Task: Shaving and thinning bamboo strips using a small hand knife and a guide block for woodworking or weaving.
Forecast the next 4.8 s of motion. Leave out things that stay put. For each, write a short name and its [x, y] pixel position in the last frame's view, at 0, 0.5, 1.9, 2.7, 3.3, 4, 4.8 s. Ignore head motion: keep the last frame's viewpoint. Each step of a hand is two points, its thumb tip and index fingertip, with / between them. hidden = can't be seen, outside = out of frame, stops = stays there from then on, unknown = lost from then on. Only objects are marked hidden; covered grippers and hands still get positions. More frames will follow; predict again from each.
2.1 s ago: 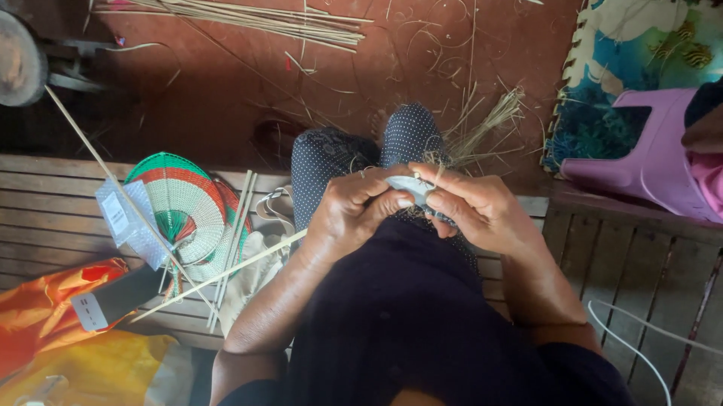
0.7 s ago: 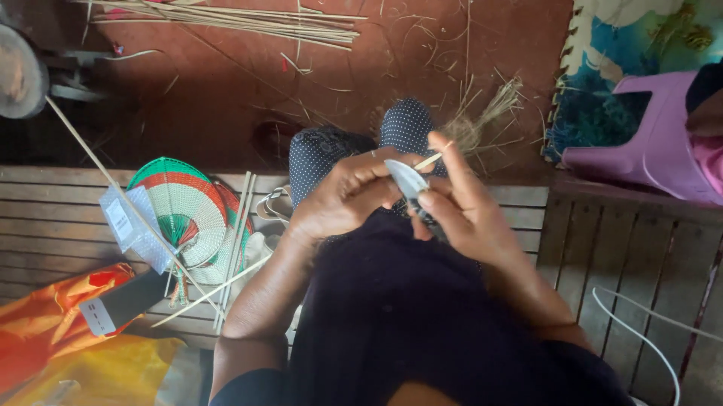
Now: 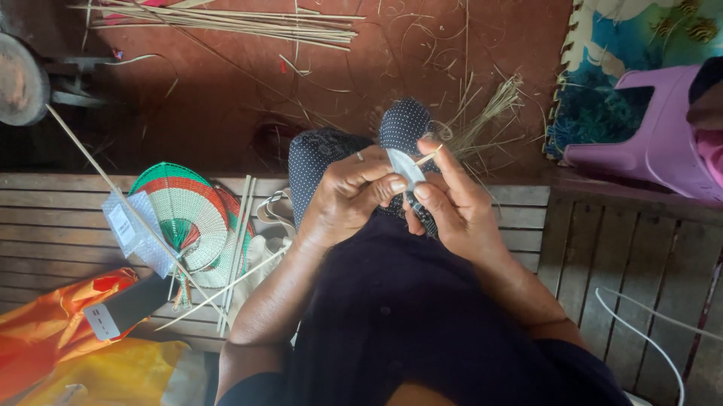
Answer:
small knife with dark handle: [412, 184] [452, 168] [427, 156] [509, 126] [450, 136] [348, 179] [409, 116]
long thin bamboo strip: [300, 237] [293, 238] [272, 257] [303, 206] [316, 190] [335, 165] [328, 197]
left hand: [406, 178]/[414, 174] [400, 167]/[417, 150] [401, 178]/[397, 135] [234, 264]/[242, 240] outside [310, 197]/[312, 193] [271, 272]/[280, 266]
right hand: [423, 189]/[423, 143] [457, 167]/[467, 119] [426, 159]/[414, 140] [519, 74]/[506, 82] [453, 116]/[444, 116] [344, 172]/[322, 154] [409, 108]/[402, 114]

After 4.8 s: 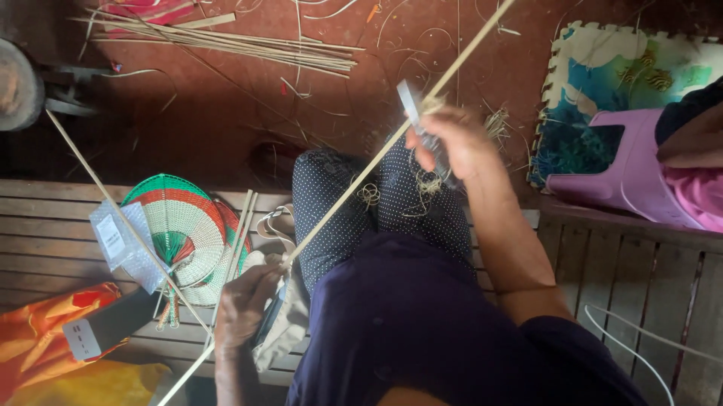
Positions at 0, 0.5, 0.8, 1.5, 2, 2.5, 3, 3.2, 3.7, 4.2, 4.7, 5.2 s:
small knife with dark handle: [421, 130] [461, 99] [541, 66] [358, 187] [401, 145] [459, 108] [336, 230] [351, 215] [397, 175] [472, 96] [339, 222] [376, 188]
long thin bamboo strip: [337, 205] [337, 203] [317, 199] [319, 212] [328, 207] [319, 213] [334, 203] [335, 213] [344, 216] [338, 221] [327, 219] [328, 223]
left hand: [277, 278]/[287, 272] [249, 316]/[254, 307] [219, 323]/[229, 316] [274, 264]/[276, 258] [244, 286]/[252, 281] [224, 295]/[228, 290] [302, 245]/[308, 235] [304, 251]/[311, 243] [302, 269]/[306, 259] [273, 290]/[278, 276] [307, 244]/[305, 238] [297, 259]/[296, 254]
right hand: [422, 123]/[416, 127] [456, 78]/[449, 76] [540, 30]/[529, 27] [351, 178]/[342, 175] [399, 134]/[397, 145] [454, 90]/[444, 93] [334, 224]/[315, 210] [349, 212]/[329, 199] [394, 166]/[379, 168] [469, 80]/[453, 74] [336, 220]/[322, 209] [373, 176]/[359, 175]

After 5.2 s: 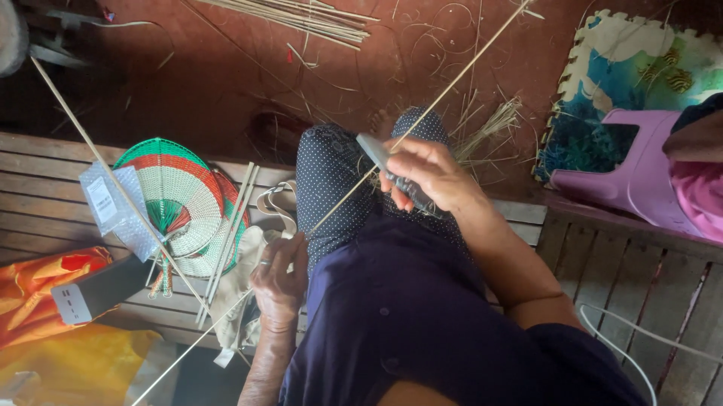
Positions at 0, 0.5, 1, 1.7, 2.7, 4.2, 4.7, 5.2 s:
small knife with dark handle: [393, 174] [461, 122] [423, 130] [438, 149] [445, 196] [499, 175] [461, 195] [462, 190]
long thin bamboo strip: [337, 205] [331, 204] [275, 243] [280, 254] [311, 242] [310, 240] [348, 236] [338, 234]
left hand: [302, 240]/[302, 235] [256, 267]/[261, 268] [277, 243]/[279, 234] [331, 217]/[335, 210] [441, 180]/[476, 167] [430, 175]/[443, 163] [460, 190]/[498, 161] [457, 183]/[467, 166]
right hand: [392, 160]/[376, 158] [462, 109]/[449, 113] [422, 114]/[414, 115] [437, 143]/[423, 135] [451, 196]/[451, 146] [502, 166]/[496, 115] [467, 193]/[478, 138] [467, 190]/[469, 147]

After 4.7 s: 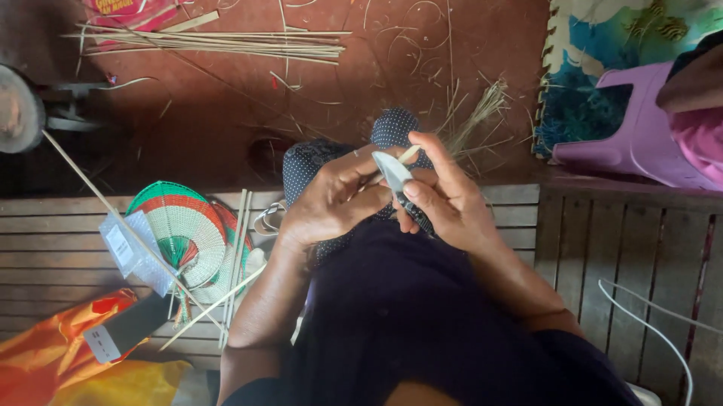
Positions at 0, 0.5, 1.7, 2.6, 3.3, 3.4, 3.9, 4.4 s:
small knife with dark handle: [404, 192] [405, 187] [401, 189] [410, 177] [419, 172] [419, 174] [410, 196] [411, 204]
long thin bamboo strip: [289, 248] [289, 248] [292, 245] [299, 250] [293, 234] [293, 244] [286, 258] [279, 275]
left hand: [395, 188]/[418, 155] [397, 182]/[403, 163] [382, 177]/[411, 148] [402, 160]/[407, 173] [407, 155]/[403, 162] [403, 153]/[403, 160] [384, 179]/[408, 147] [400, 204]/[413, 168]
right hand: [412, 189]/[409, 135] [410, 186]/[404, 145] [409, 186]/[416, 126] [414, 175]/[412, 131] [424, 172]/[423, 135] [427, 170]/[427, 129] [418, 198]/[422, 132] [416, 207]/[404, 154]

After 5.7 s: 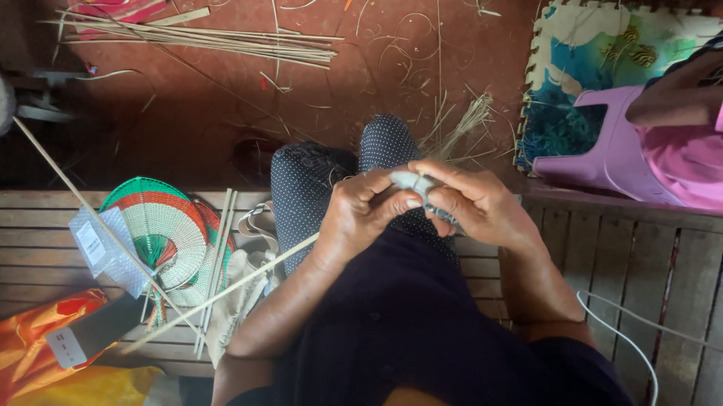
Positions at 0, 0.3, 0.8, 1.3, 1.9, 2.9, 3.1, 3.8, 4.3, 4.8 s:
long thin bamboo strip: [275, 262] [279, 261] [275, 265] [272, 261] [260, 260] [280, 260] [280, 257] [284, 259] [284, 254] [279, 253]
left hand: [423, 195]/[417, 179] [417, 206]/[420, 166] [422, 205]/[421, 170] [424, 200]/[419, 175] [424, 201]/[418, 173] [408, 198]/[427, 164] [411, 193]/[423, 166] [409, 197]/[427, 169] [414, 183]/[413, 193] [401, 172]/[418, 162]
right hand: [438, 196]/[415, 160] [429, 201]/[410, 158] [440, 199]/[420, 160] [439, 198]/[417, 165] [434, 198]/[414, 168] [422, 203]/[420, 157] [423, 201]/[420, 159] [422, 204]/[423, 155] [427, 197]/[420, 161] [434, 197]/[433, 145]

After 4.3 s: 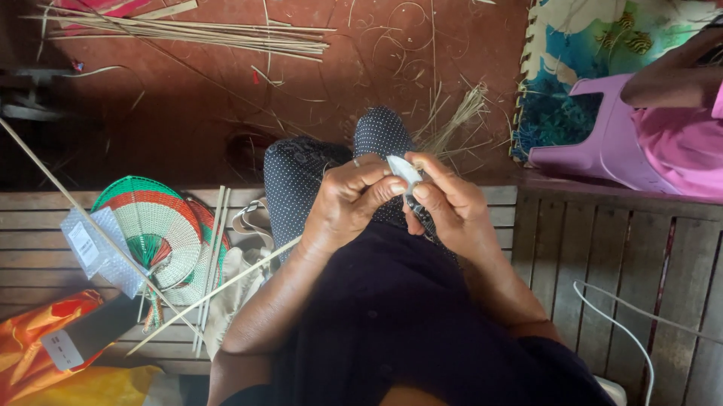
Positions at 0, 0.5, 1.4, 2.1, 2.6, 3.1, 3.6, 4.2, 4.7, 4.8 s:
small knife with dark handle: [413, 189] [418, 192] [419, 196] [420, 200] [454, 160] [522, 128] [341, 214] [354, 183] [377, 137] [352, 170]
long thin bamboo strip: [275, 254] [269, 253] [267, 248] [261, 263] [296, 242] [286, 245] [290, 221] [310, 219] [314, 217] [317, 214]
left hand: [406, 178]/[405, 188] [392, 167]/[409, 156] [401, 183]/[405, 156] [397, 184]/[400, 158] [369, 194]/[374, 174] [229, 284]/[228, 280] [285, 235]/[285, 227] [299, 241]/[299, 238] [279, 263]/[283, 258] [291, 253]/[293, 247]
right hand: [420, 191]/[412, 155] [427, 191]/[425, 139] [425, 190]/[414, 156] [423, 191]/[411, 158] [460, 146]/[448, 129] [532, 81]/[527, 89] [344, 203]/[327, 179] [353, 177]/[339, 171] [375, 134]/[364, 127] [351, 164]/[342, 157]

